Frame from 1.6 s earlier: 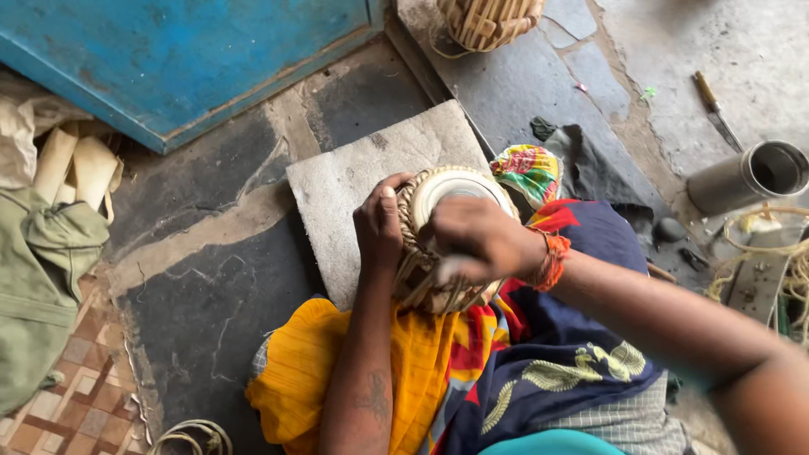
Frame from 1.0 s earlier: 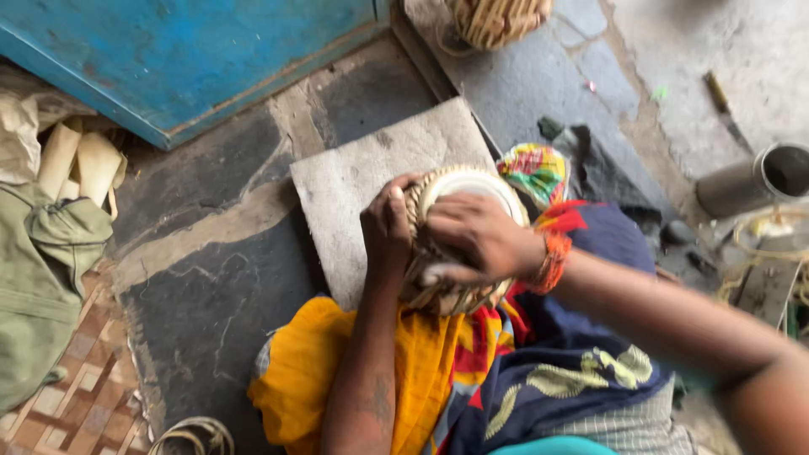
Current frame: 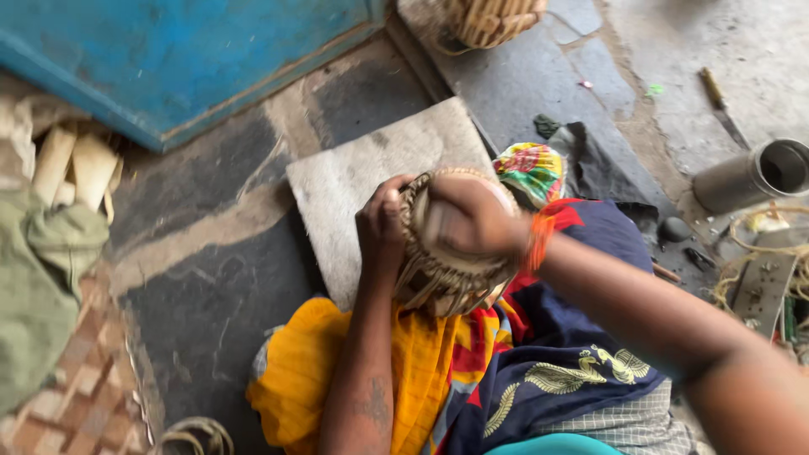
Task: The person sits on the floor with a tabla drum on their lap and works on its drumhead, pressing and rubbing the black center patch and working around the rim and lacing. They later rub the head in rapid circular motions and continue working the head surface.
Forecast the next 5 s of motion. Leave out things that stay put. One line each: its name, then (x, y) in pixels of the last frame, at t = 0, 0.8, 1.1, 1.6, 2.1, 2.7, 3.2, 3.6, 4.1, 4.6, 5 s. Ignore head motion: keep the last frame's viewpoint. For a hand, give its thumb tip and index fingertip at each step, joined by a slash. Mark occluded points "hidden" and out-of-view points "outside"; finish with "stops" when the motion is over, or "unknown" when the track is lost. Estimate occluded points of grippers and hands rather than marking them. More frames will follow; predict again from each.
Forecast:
small tabla drum with black center patch: (455, 243) (456, 246) (462, 242) (435, 245) (452, 240) (434, 242) (439, 236) (429, 241) (442, 233) (422, 234) (432, 234)
left hand: (389, 195)/(408, 181) (399, 196)/(413, 183) (413, 189)/(418, 177) (379, 216)/(370, 216) (398, 221)/(383, 206) (416, 184)/(421, 180) (451, 173)/(459, 171) (453, 172)/(451, 167) (466, 178)/(455, 169) (459, 179)/(452, 173) (476, 163)/(462, 158)
right hand: (433, 223)/(430, 196) (420, 215)/(424, 192) (441, 216)/(447, 195) (413, 219)/(416, 196) (414, 216)/(419, 188) (440, 279)/(493, 195) (484, 264)/(465, 193) (455, 285)/(488, 204) (463, 273)/(482, 198) (458, 269)/(463, 196) (465, 263)/(472, 188)

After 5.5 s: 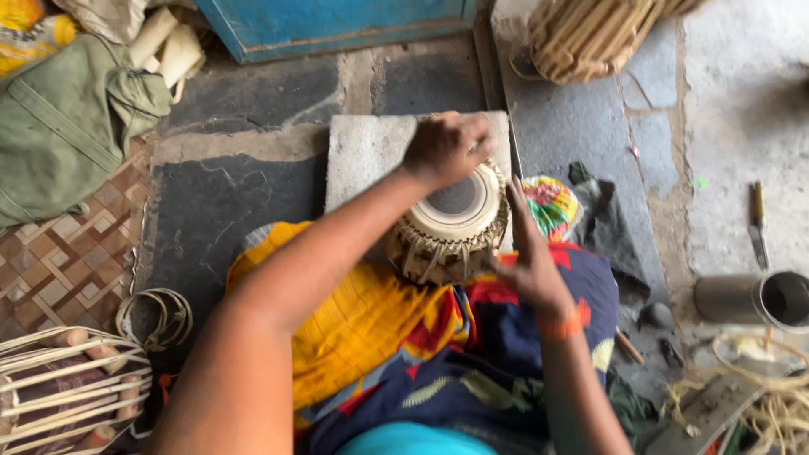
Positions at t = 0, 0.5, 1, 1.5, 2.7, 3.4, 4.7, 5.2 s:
small tabla drum with black center patch: (453, 217) (431, 211) (431, 215) (437, 216) (445, 214) (437, 208) (431, 216) (433, 223)
left hand: (508, 174)/(495, 165) (492, 174)/(479, 169) (503, 190)/(499, 183) (512, 199)/(503, 190) (477, 172)/(488, 167) (477, 159)/(483, 155) (458, 186)/(465, 181) (470, 174)/(477, 169)
right hand: (465, 265)/(500, 187) (439, 261)/(496, 192) (443, 268)/(498, 197) (447, 271)/(495, 203) (448, 260)/(505, 188) (447, 250)/(499, 182) (433, 275)/(487, 205) (437, 272)/(496, 201)

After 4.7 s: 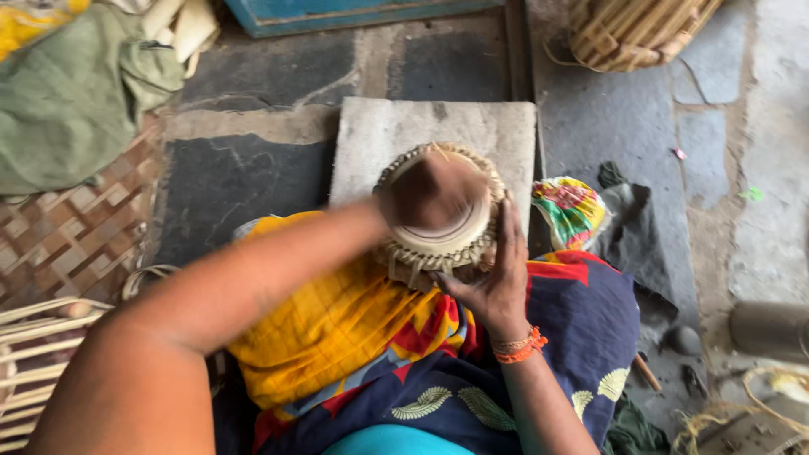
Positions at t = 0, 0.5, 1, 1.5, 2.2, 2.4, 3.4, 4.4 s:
left hand: (472, 183)/(480, 178) (486, 171)/(494, 165) (487, 161)/(494, 156) (512, 170)/(511, 164) (526, 177)/(524, 171) (524, 155)/(513, 154) (481, 169)/(483, 166) (486, 169)/(488, 165)
right hand: (437, 277)/(500, 207) (441, 274)/(511, 202) (446, 273)/(512, 205) (447, 275)/(511, 208) (448, 273)/(511, 206) (450, 270)/(518, 204) stops

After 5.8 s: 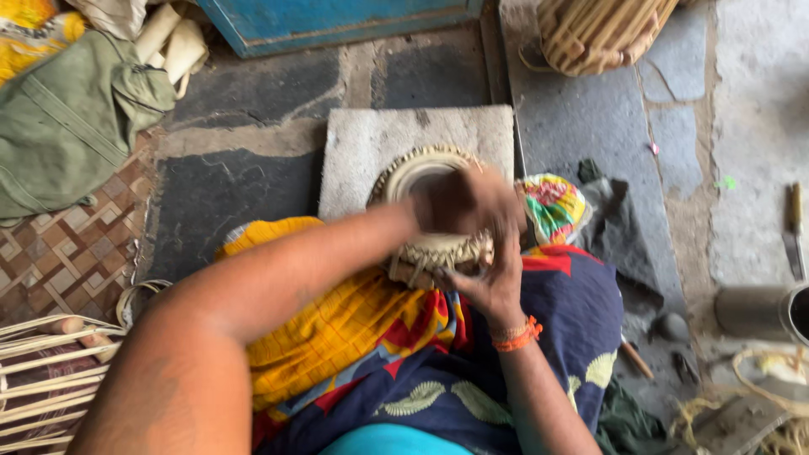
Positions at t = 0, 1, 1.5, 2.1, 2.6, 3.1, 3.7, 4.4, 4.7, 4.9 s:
left hand: (499, 178)/(499, 174) (484, 180)/(491, 176) (493, 186)/(487, 180) (495, 189)/(490, 180) (499, 187)/(491, 176) (477, 190)/(468, 179) (526, 217)/(513, 201) (463, 290)/(459, 227) (441, 281)/(436, 202) (447, 283)/(434, 209)
right hand: (440, 273)/(496, 203) (440, 273)/(503, 207) (443, 273)/(504, 206) (443, 271)/(503, 205) (440, 272)/(501, 203) (439, 270)/(504, 199) (450, 278)/(506, 209) (530, 322)/(508, 318) (522, 321)/(510, 323) (537, 305)/(527, 311)

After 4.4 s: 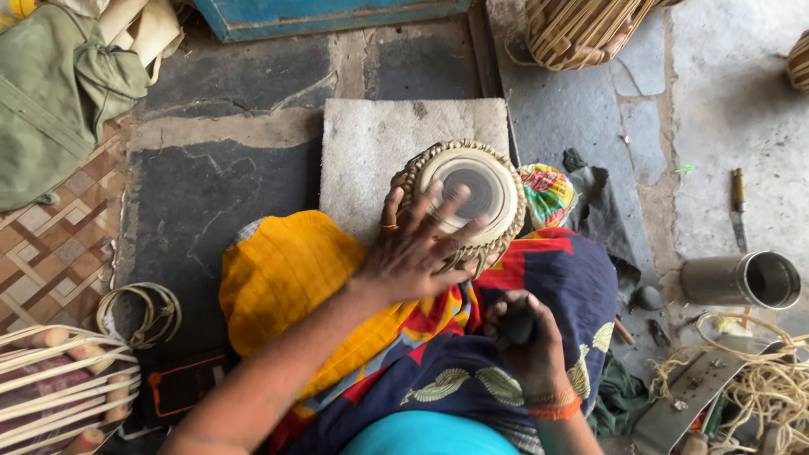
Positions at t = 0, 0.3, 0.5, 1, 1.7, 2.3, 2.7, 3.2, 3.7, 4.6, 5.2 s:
small tabla drum with black center patch: (463, 206) (461, 205) (460, 205) (467, 205) (462, 204) (480, 213) (492, 216) (492, 220) (492, 219) (466, 219) (464, 220)
smooth black polishing stone: (517, 327) (514, 334) (534, 326) (576, 262) (530, 171) (492, 212) (559, 160) hidden hidden hidden hidden
left hand: (477, 274)/(478, 213) (457, 266)/(454, 189) (467, 267)/(457, 196) (474, 244)/(452, 168) (468, 260)/(465, 195) (470, 167)/(476, 143) (486, 172)/(494, 151) (472, 178)/(481, 159) (463, 176)/(473, 159) (456, 159)/(470, 147) (454, 156)/(471, 147)
right hand: (529, 302)/(508, 300) (521, 302)/(509, 304) (537, 286)/(528, 291) (594, 223)/(586, 233) (516, 168)/(519, 167) (491, 185)/(501, 177) (528, 163)/(541, 161) (503, 195)/(518, 195) (480, 205)/(484, 191) (449, 207)/(460, 192) (436, 227)/(442, 201)

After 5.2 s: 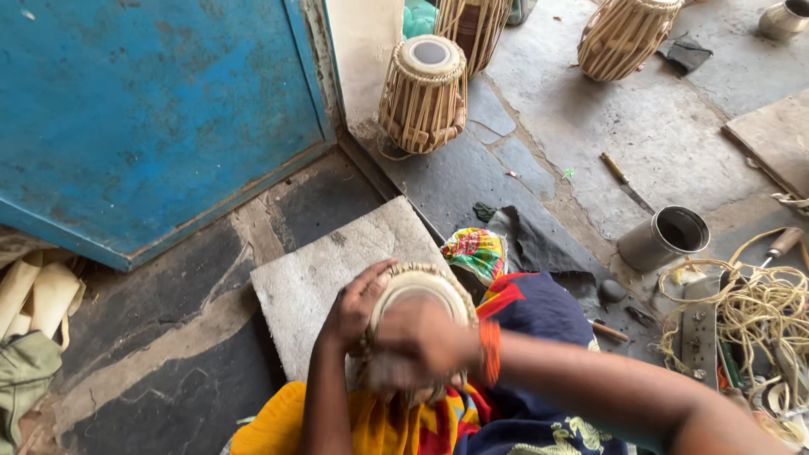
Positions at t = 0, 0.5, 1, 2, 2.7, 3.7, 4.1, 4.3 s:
right hand: (395, 357)/(387, 329) (385, 324)/(385, 304) (388, 340)/(386, 316) (387, 346)/(394, 327) (395, 326)/(396, 308) (396, 333)/(395, 312) (403, 345)/(393, 325) (406, 339)/(399, 318)

